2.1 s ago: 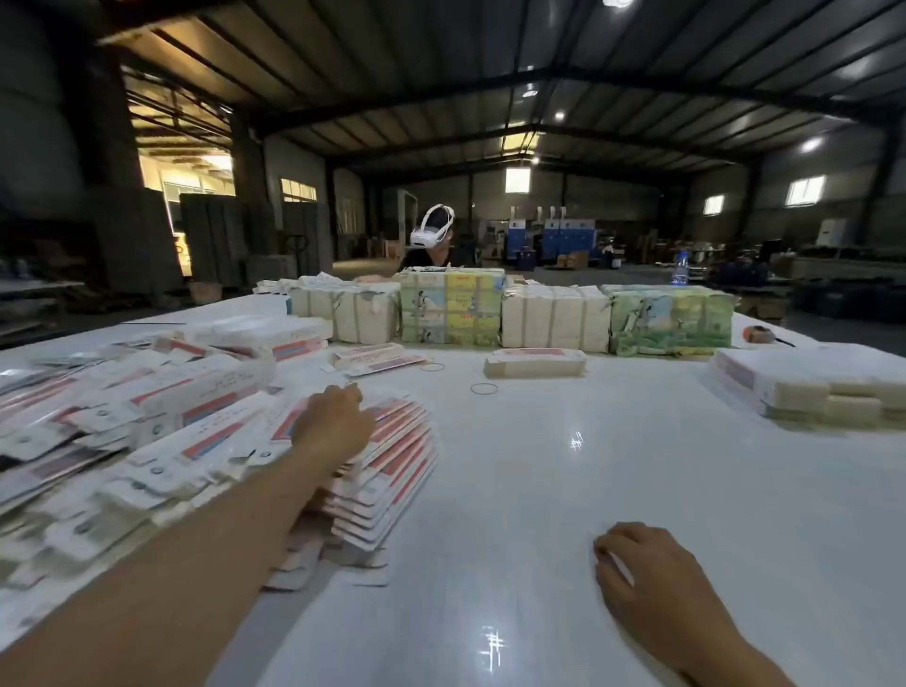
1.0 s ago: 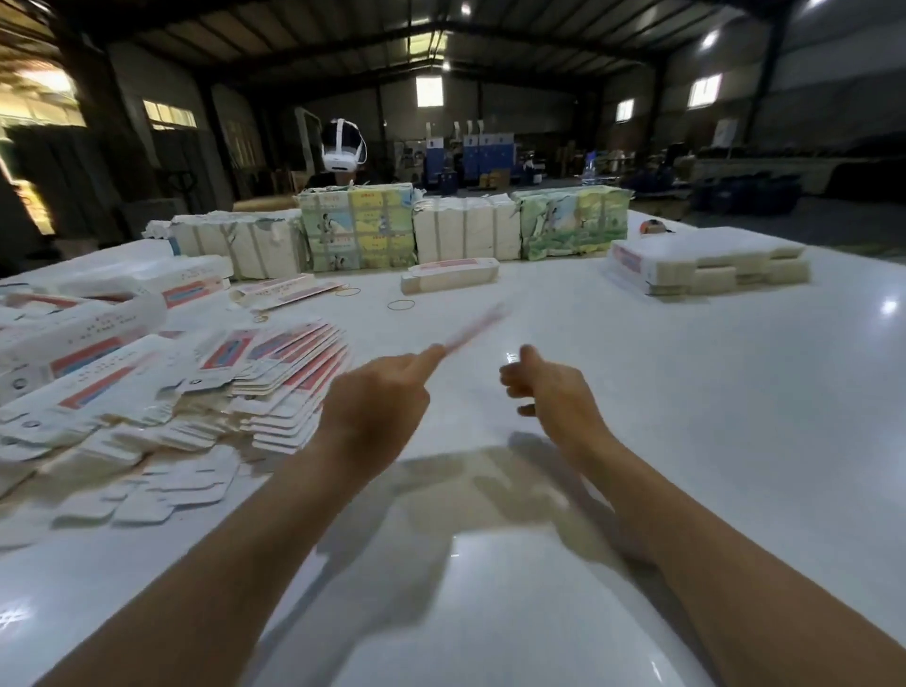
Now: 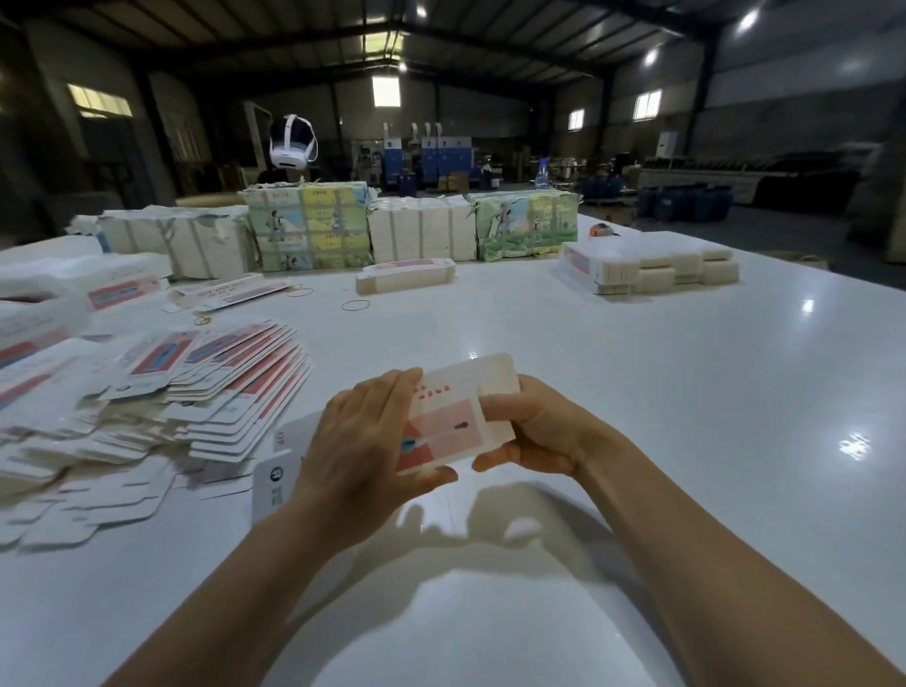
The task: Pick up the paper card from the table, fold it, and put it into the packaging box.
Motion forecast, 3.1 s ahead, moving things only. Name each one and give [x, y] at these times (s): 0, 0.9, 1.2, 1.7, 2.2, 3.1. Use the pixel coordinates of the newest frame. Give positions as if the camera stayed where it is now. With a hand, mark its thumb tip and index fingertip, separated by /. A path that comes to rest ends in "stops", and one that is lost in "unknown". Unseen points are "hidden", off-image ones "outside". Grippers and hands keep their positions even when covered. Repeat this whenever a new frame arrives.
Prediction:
white and pink paper carton: [396, 432] [388, 443] [401, 447] [398, 459] [391, 460] [388, 467]
left hand: [454, 473]/[415, 381] [458, 445]/[417, 386] [475, 462]/[436, 393] [472, 460]/[441, 397] [475, 451]/[438, 385] [474, 471]/[436, 408]
right hand: [459, 410]/[435, 392] [493, 412]/[487, 402] [495, 418]/[483, 398] [496, 435]/[501, 378] [497, 409]/[533, 353] [504, 387]/[474, 396]

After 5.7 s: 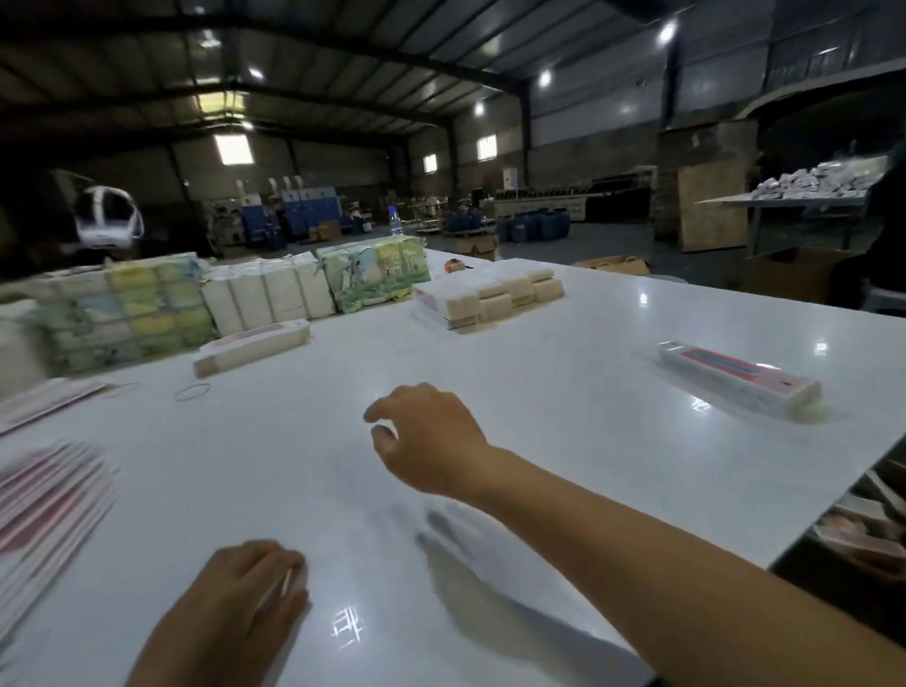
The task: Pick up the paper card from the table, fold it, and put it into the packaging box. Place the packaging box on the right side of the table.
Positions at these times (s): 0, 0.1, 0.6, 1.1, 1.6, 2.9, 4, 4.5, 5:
white and pink paper carton: outside outside outside outside [202, 518] [206, 574] [184, 593] [193, 599] [178, 607]

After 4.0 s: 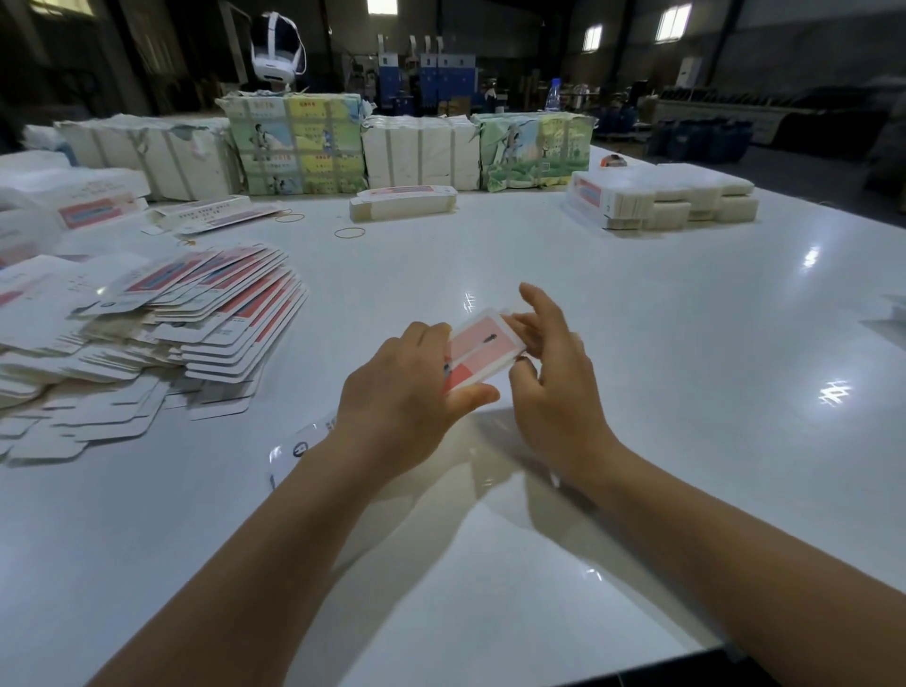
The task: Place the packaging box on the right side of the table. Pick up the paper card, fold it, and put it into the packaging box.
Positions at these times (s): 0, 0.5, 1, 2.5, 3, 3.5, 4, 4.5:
white and pink paper carton: [418, 385] [419, 394] [413, 395] [440, 384] outside outside hidden hidden
left hand: [494, 380]/[451, 339] [495, 390]/[451, 341] [499, 391]/[451, 336] [465, 407]/[454, 354] unknown
right hand: [513, 357]/[508, 288] [505, 354]/[499, 339] [510, 342]/[494, 327] [476, 412]/[458, 326] outside [828, 257]/[819, 237] [476, 385]/[460, 383] [477, 388]/[466, 387]

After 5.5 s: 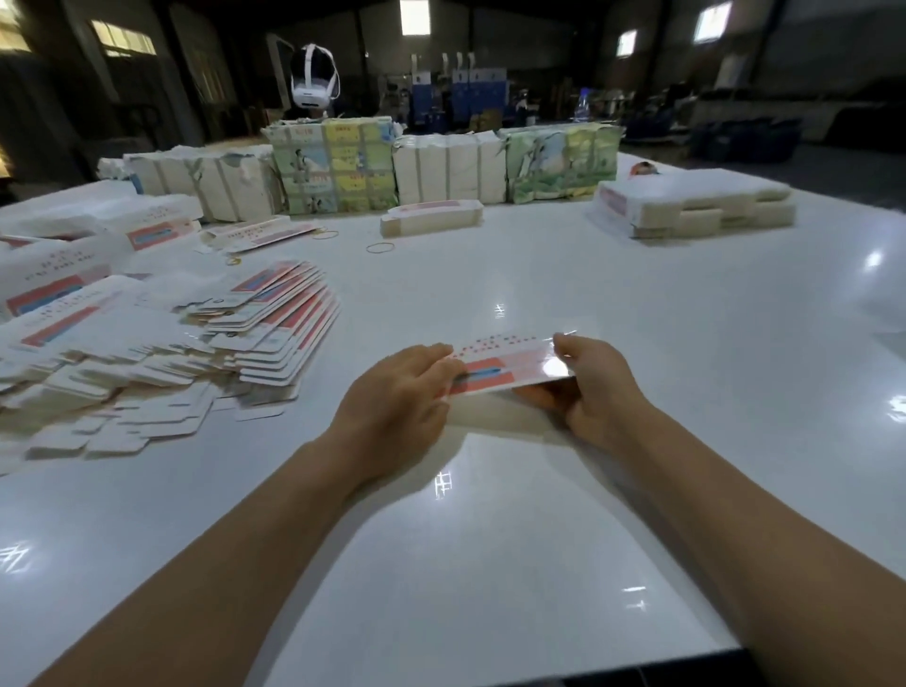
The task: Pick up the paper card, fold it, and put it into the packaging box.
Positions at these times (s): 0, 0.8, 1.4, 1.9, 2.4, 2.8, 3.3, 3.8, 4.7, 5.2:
white and pink paper carton: [481, 368] [427, 387] [408, 374] [416, 387] [415, 383] [399, 400] [399, 395] [399, 388] [391, 392] [390, 411]
left hand: [444, 401]/[459, 359] [505, 422]/[475, 328] [488, 376]/[439, 336] [504, 391]/[458, 346] [493, 378]/[455, 324] [501, 392]/[460, 334] [490, 396]/[455, 334] [484, 407]/[455, 335] [484, 380]/[445, 322] [482, 415]/[458, 345]
right hand: [546, 341]/[534, 347] [506, 386]/[489, 369] [514, 350]/[507, 325] [515, 362]/[526, 297] [508, 340]/[559, 285] [505, 351]/[491, 327] [506, 356]/[497, 326] [514, 366]/[495, 340] [493, 365]/[470, 355] [466, 425]/[464, 332]

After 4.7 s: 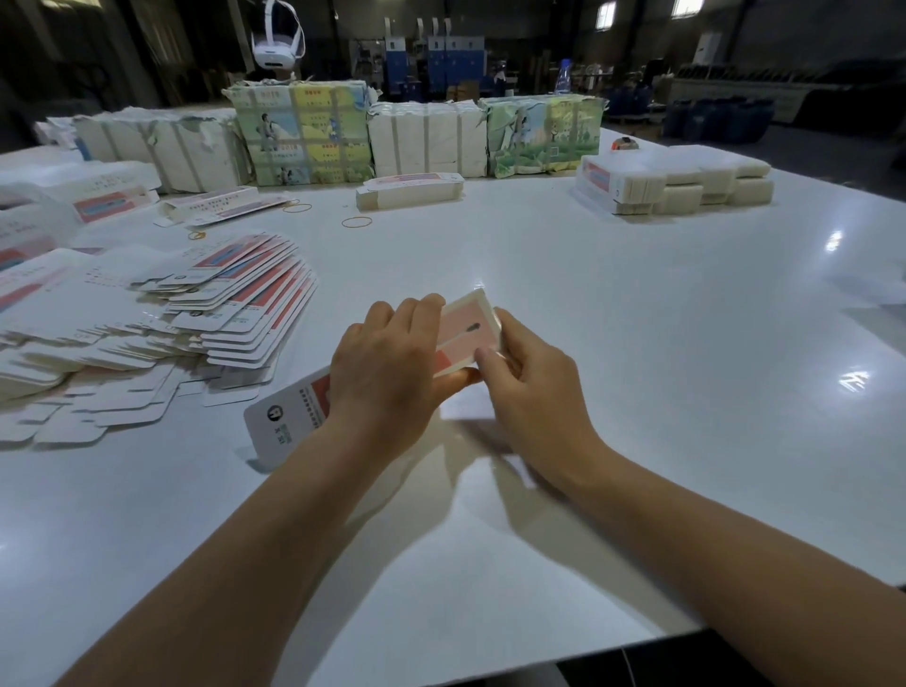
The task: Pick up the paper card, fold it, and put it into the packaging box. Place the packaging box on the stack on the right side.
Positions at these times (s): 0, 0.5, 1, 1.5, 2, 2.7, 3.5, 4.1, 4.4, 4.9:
white and pink paper carton: [379, 374] [374, 392] hidden hidden hidden hidden hidden hidden hidden hidden
white and pink paper carton: [215, 256] [215, 256] [215, 256] [215, 256] [215, 256] [200, 259] [493, 319] [441, 357] [437, 358] [446, 369]
left hand: [475, 360]/[433, 299] [473, 396]/[447, 323] unknown
right hand: [486, 344]/[461, 333] [457, 406]/[454, 309] unknown

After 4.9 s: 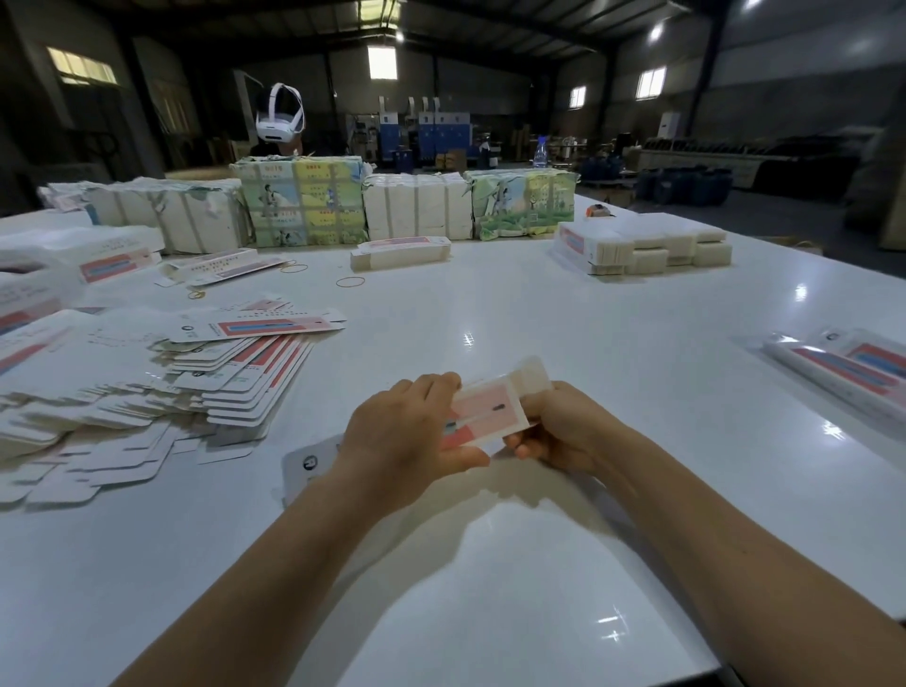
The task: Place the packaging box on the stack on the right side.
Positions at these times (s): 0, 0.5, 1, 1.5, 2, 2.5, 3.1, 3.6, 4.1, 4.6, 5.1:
white and pink paper carton: [432, 425] [411, 394] [409, 401] [404, 416] [406, 420] [390, 424] [386, 414] [385, 421] [379, 417] [485, 375] outside
left hand: [489, 449]/[457, 375] [454, 417]/[410, 385] [458, 431]/[422, 391] [472, 424]/[428, 385] [474, 428]/[439, 392] [473, 424]/[434, 376] [452, 438]/[418, 383] [460, 433]/[418, 377] [452, 421]/[412, 366] [444, 426]/[429, 362] [403, 477]/[409, 445]
right hand: [508, 423]/[481, 416] [529, 352]/[524, 338] [504, 367]/[476, 366] [487, 380]/[496, 334] [489, 392]/[490, 372] [494, 367]/[486, 372] [495, 367]/[466, 366] [491, 382]/[471, 395] [440, 419]/[479, 331] [498, 394]/[481, 344] outside

